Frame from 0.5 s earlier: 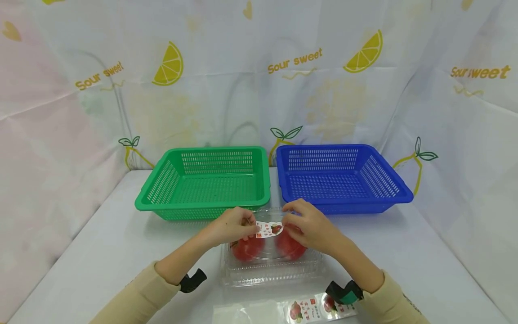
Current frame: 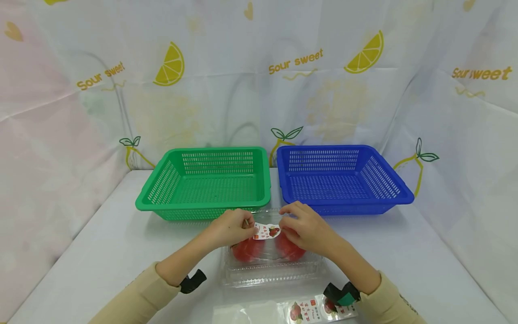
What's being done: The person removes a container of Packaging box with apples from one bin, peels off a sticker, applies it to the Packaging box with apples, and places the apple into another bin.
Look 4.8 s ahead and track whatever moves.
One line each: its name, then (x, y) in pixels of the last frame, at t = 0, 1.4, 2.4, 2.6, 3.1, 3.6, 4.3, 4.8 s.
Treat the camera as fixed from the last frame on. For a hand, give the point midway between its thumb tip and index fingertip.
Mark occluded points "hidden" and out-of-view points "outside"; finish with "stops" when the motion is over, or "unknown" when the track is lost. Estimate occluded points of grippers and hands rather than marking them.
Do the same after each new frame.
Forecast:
left hand: (250, 233) (249, 238) (251, 235) (251, 236) (254, 235) (257, 238) (263, 246) (265, 254)
right hand: (278, 230) (279, 231) (278, 231) (278, 231) (271, 236) (263, 241) (264, 246) (265, 248)

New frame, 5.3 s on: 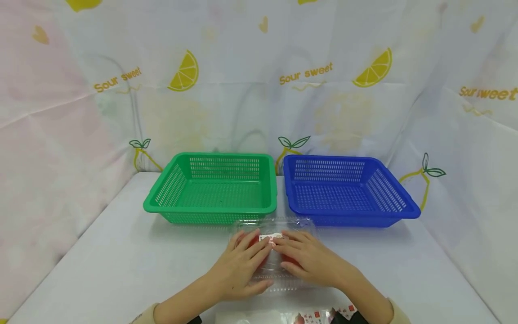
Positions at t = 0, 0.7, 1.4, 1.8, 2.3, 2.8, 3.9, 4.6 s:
left hand: (268, 264) (265, 267) (259, 267) (259, 266) (255, 262) (239, 247) (228, 247) (232, 250)
right hand: (272, 256) (278, 257) (281, 256) (282, 255) (290, 248) (299, 240) (311, 240) (312, 241)

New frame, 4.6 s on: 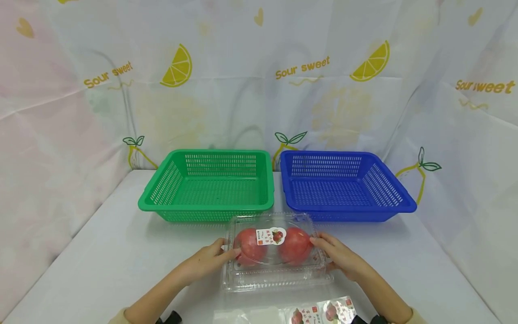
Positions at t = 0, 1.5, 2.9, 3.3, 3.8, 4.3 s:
clear plastic box of apples: (274, 250) (270, 257) (256, 252) (248, 245) (238, 232) (230, 219)
white fruit label sticker: (270, 236) (267, 241) (254, 234) (246, 226) (235, 215) (226, 202)
left hand: (230, 248) (226, 256) (208, 247) (201, 241) (188, 230) (178, 218)
right hand: (309, 238) (305, 246) (300, 238) (292, 232) (284, 220) (274, 206)

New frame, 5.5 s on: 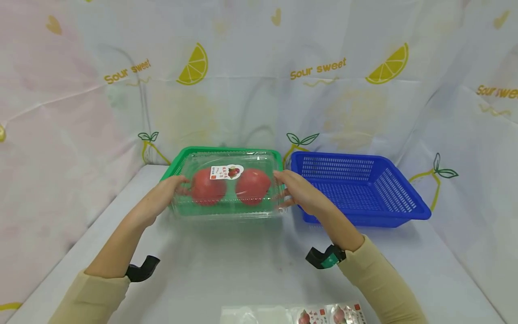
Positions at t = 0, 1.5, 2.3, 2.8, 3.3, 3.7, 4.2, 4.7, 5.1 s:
clear plastic box of apples: (231, 185) (225, 170) (225, 170) (225, 174) (224, 177) (223, 179) (222, 180) stops
white fruit label sticker: (227, 172) (221, 158) (222, 159) (222, 164) (221, 167) (221, 169) (220, 171) (221, 173) (221, 175)
left hand: (180, 178) (182, 163) (185, 162) (187, 166) (187, 167) stops
right hand: (268, 177) (257, 163) (252, 162) (251, 166) (249, 169) (248, 172) (246, 173) (245, 176) (245, 178)

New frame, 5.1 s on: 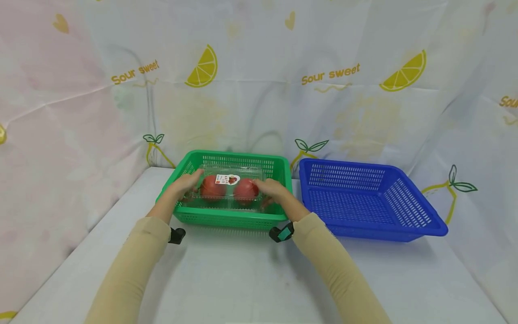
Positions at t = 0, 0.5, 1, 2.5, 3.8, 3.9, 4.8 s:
left hand: (194, 175) (195, 178) (195, 180) (191, 184) (213, 186) (216, 186) (221, 196)
right hand: (252, 184) (252, 185) (250, 187) (254, 179) (265, 180) (267, 181) (288, 191)

